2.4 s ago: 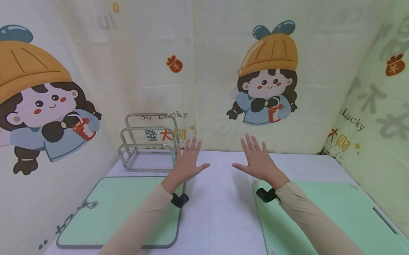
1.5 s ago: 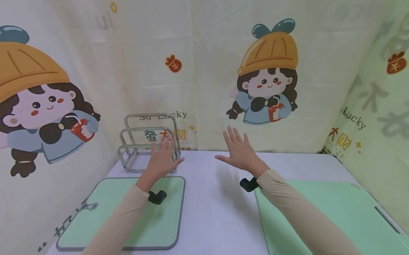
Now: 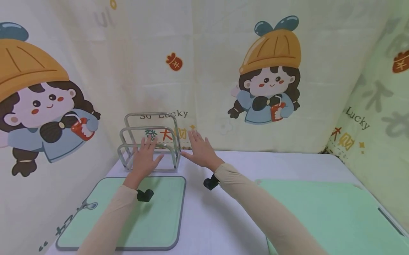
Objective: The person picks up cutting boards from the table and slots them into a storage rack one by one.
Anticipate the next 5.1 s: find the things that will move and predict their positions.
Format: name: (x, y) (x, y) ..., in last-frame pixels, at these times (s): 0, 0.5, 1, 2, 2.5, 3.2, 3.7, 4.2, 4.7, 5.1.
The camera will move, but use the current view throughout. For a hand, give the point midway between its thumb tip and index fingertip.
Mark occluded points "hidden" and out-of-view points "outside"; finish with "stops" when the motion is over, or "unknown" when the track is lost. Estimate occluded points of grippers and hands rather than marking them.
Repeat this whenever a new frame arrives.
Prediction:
metal wire storage rack: (150, 143) (150, 143) (150, 142) (150, 142) (152, 142) (157, 142) (158, 142) (162, 143) (166, 143) (170, 144)
left hand: (158, 147) (149, 144) (131, 139) (123, 141) (125, 141) (127, 144) (129, 145) (134, 145) (137, 147) (142, 147)
right hand: (184, 143) (173, 143) (173, 141) (170, 143) (174, 142) (178, 143) (180, 144) (184, 147) (189, 148) (194, 149)

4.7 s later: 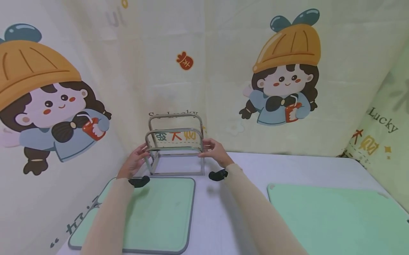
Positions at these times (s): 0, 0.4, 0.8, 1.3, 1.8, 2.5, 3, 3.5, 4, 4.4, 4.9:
metal wire storage rack: (175, 145) (180, 145) (185, 146) (192, 147) (201, 147) (209, 147) (217, 147) (224, 147) (231, 147) (233, 148) (234, 149)
left hand: (146, 148) (151, 148) (156, 148) (163, 148) (172, 148) (181, 148) (188, 148) (197, 148) (203, 149) (205, 149) (207, 151)
right hand: (199, 150) (204, 150) (210, 151) (217, 152) (227, 153) (236, 153) (243, 154) (252, 154) (259, 155) (262, 155) (264, 156)

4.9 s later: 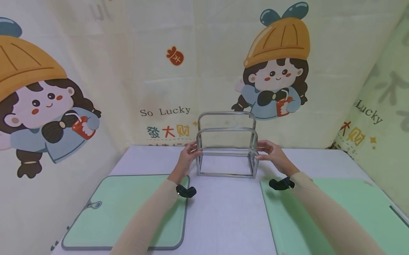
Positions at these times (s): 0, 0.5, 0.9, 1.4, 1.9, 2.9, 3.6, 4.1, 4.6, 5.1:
left hand: (200, 147) (200, 148) (200, 148) (200, 147) (197, 146) (193, 144) (216, 157) (240, 167) (255, 169) (262, 176)
right hand: (256, 151) (256, 152) (257, 151) (256, 150) (254, 150) (256, 148) (267, 161) (293, 165) (328, 163) (354, 164)

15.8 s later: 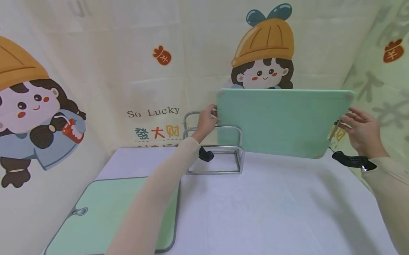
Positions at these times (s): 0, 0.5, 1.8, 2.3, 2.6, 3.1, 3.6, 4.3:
mint green cutting board with slot handle: (281, 123) (267, 121) (237, 120) (228, 121) (222, 122) (214, 122) (210, 124) (211, 125)
left hand: (220, 114) (209, 114) (183, 116) (173, 116) (168, 118) (160, 119) (156, 120) (158, 122)
right hand: (348, 111) (331, 107) (294, 105) (283, 106) (277, 107) (268, 106) (264, 108) (265, 109)

